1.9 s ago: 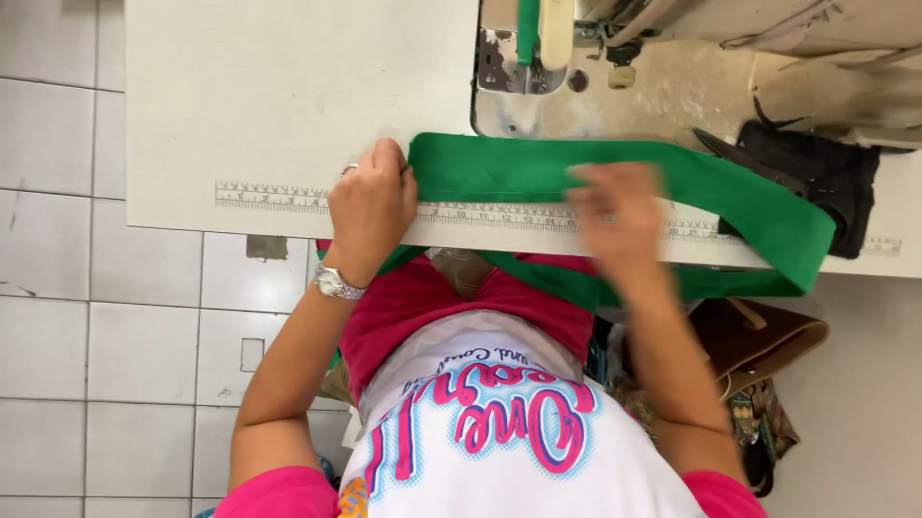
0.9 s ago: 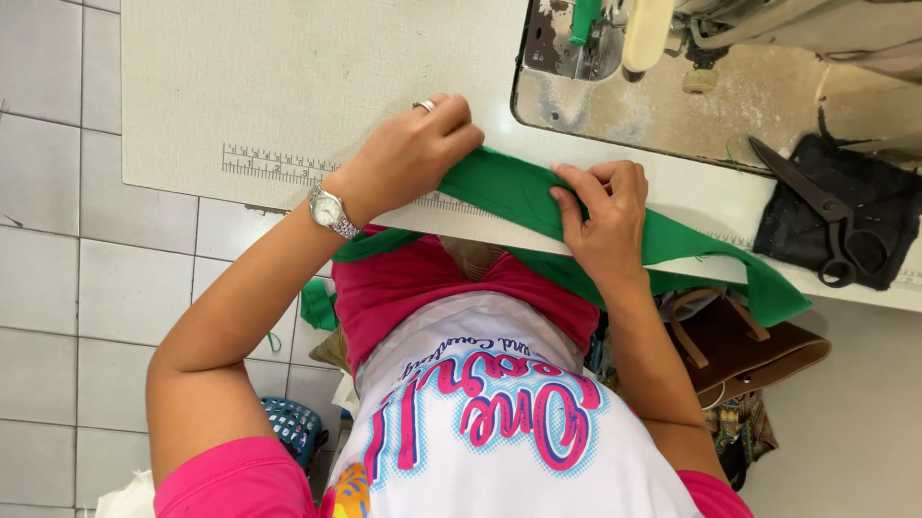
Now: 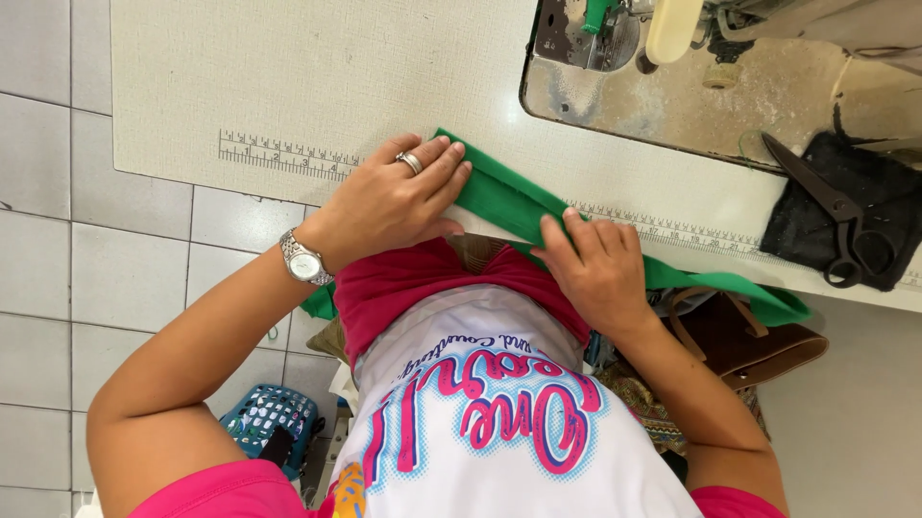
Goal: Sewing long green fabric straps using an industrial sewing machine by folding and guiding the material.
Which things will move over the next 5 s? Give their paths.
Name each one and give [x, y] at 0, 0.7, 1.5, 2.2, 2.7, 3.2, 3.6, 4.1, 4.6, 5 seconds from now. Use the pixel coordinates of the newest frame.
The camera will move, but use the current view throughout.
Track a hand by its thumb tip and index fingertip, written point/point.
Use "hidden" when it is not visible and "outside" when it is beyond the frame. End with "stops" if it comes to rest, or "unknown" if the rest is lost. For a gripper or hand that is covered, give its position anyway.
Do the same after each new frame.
long green fabric strap: [519, 206] [518, 202] [520, 213] [548, 198] [554, 193] [567, 185] [569, 184] [567, 181] [566, 183] [578, 181]
left hand: [471, 224]/[466, 168] [463, 158]/[460, 161] [468, 131]/[471, 135] [548, 139]/[563, 126] [568, 148]/[565, 113] [599, 115]/[595, 69] [619, 100]/[606, 45] [610, 101]/[609, 50] [608, 91]/[610, 42] [608, 48]/outside
right hand: [533, 248]/[545, 216] [561, 216]/[558, 213] [548, 238]/[554, 239] [552, 226]/[554, 221] [557, 223]/[561, 218] [570, 194]/[574, 178] [572, 185]/[574, 166] [570, 185]/[572, 166] [572, 177]/[575, 158] [584, 132]/[593, 113]

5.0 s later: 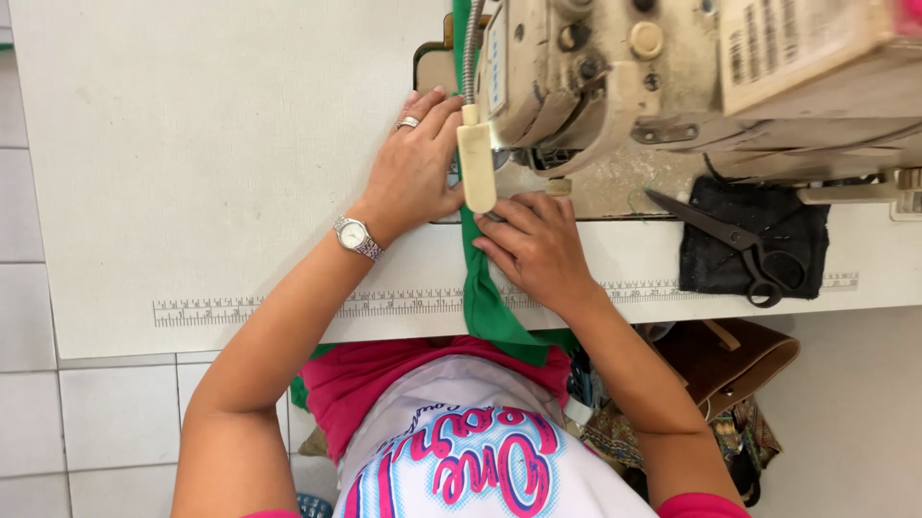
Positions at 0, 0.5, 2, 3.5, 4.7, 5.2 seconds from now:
long green fabric strap: [480, 281] [492, 309] [500, 303] [438, 416] [479, 378] [477, 376]
large black scissors: [742, 240] [742, 240] [754, 301] [758, 234] stops
left hand: [475, 166]/[468, 121] [474, 168]/[463, 133] [484, 177]/[490, 186] [439, 450]/[443, 459] [465, 407]/[462, 401] [470, 400]/[466, 393]
right hand: [474, 239]/[478, 221] [515, 297]/[513, 262] [654, 257]/[663, 275] [452, 385]/[451, 387] [488, 343]/[501, 332] [479, 345]/[474, 340]

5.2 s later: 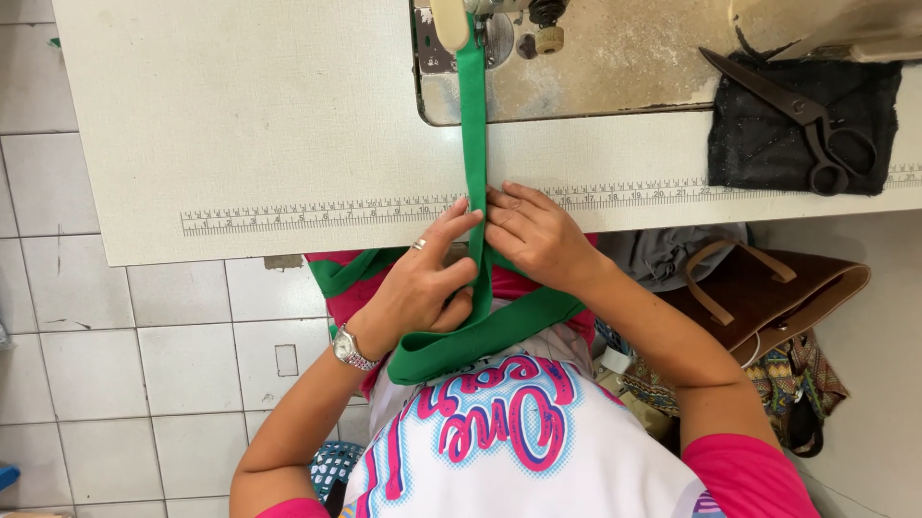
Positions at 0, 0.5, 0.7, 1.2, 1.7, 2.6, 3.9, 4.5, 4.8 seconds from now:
long green fabric strap: [478, 259] [479, 254] [481, 248] [487, 238] [469, 208] [472, 176] [473, 205] [474, 205] [479, 195]
left hand: [472, 282]/[468, 277] [469, 286]/[480, 265] [469, 284]/[482, 262] [479, 141]/[497, 114] [473, 128]/[490, 108] [471, 177]/[453, 170] [467, 250]/[486, 230] [462, 137]/[480, 122] [475, 123]/[490, 111]
right hand: [478, 225]/[475, 225] [479, 231]/[483, 231] [483, 231]/[482, 228] [491, 219]/[495, 220] [482, 169]/[480, 172] [480, 93]/[480, 89] [479, 215]/[486, 214] [478, 209]/[481, 212] [484, 186]/[486, 192]

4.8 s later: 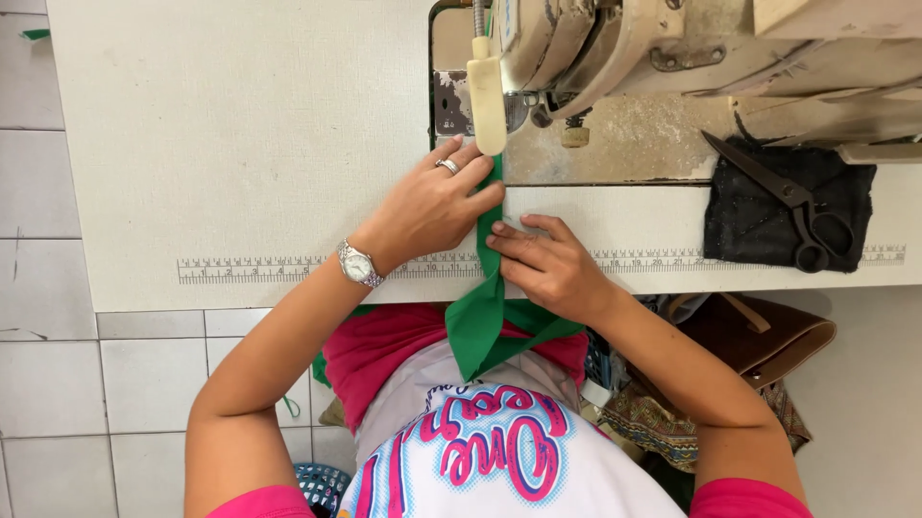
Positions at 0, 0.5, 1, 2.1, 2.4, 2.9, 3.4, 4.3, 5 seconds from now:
long green fabric strap: [490, 266] [491, 247] [520, 246] [462, 323] [470, 312] [485, 280] [490, 263] [486, 251] [463, 251]
left hand: [488, 194]/[504, 183] [480, 173]/[497, 163] [495, 188]/[474, 178] [469, 352]/[461, 344] [470, 354]/[465, 345] [471, 350]/[474, 342] [481, 342]/[499, 321] [491, 213]/[498, 184] [500, 180]/[504, 159]
right hand: [498, 263]/[497, 265] [496, 195]/[493, 198] [498, 153]/[493, 156] [480, 316]/[475, 314] [481, 324]/[473, 317] [486, 317]/[482, 309] [489, 320]/[492, 317] [490, 294]/[493, 297] [492, 196]/[491, 200]

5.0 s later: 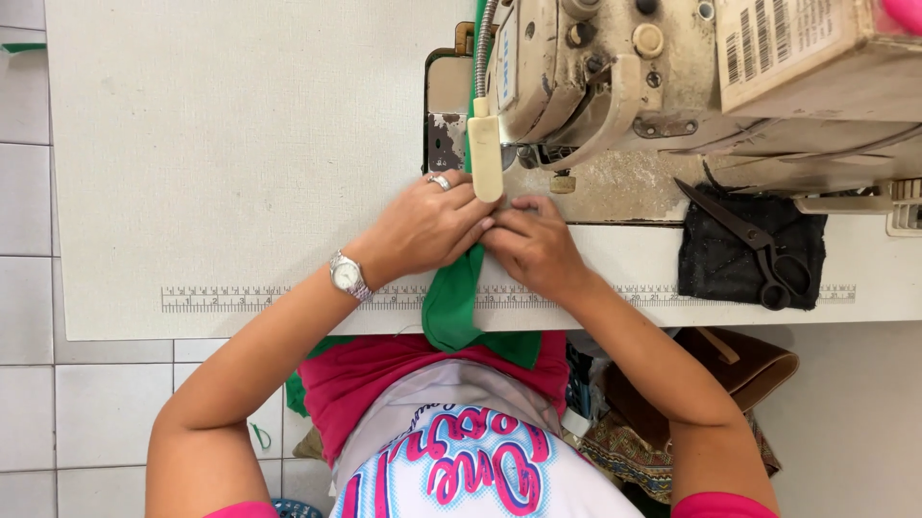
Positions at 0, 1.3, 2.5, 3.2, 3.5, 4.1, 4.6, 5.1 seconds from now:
long green fabric strap: [455, 288] [456, 343] [477, 313] [481, 297] [482, 313] [475, 290] [467, 284] [477, 295]
left hand: [492, 222]/[496, 201] [463, 369]/[446, 346] [467, 361]/[473, 346] [483, 358]/[482, 337] [492, 232]/[492, 213] [479, 224]/[491, 205] [478, 205]/[483, 198] [488, 243]/[456, 232]
right hand: [484, 235]/[482, 239] [475, 333]/[460, 322] [475, 335]/[471, 330] [480, 331]/[485, 331] [489, 326]/[495, 330] [489, 286]/[488, 289] [486, 234]/[482, 236] [484, 210]/[483, 208]

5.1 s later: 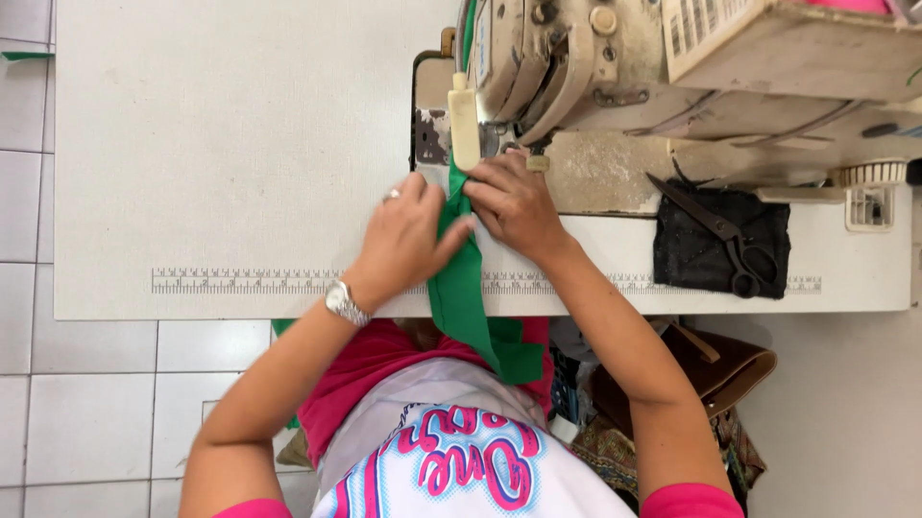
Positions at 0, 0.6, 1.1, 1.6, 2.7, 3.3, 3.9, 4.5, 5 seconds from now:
long green fabric strap: [458, 273] [431, 294] [451, 276] [460, 247] [461, 253] [451, 267] [452, 247] [446, 273] [456, 250]
left hand: [469, 222]/[438, 212] [447, 341]/[435, 316] [440, 333]/[436, 326] [451, 329]/[463, 316] [462, 195]/[462, 180] [461, 191]/[461, 177] [453, 264]/[439, 240] [465, 308]/[448, 280] [443, 303]/[437, 297]
right hand: [465, 193]/[464, 191] [451, 280]/[447, 269] [456, 300]/[447, 292] [456, 303]/[458, 296] [470, 264]/[469, 268] [465, 218]/[462, 224] [462, 203]/[457, 198] [463, 286]/[454, 280] [461, 288]/[445, 282]

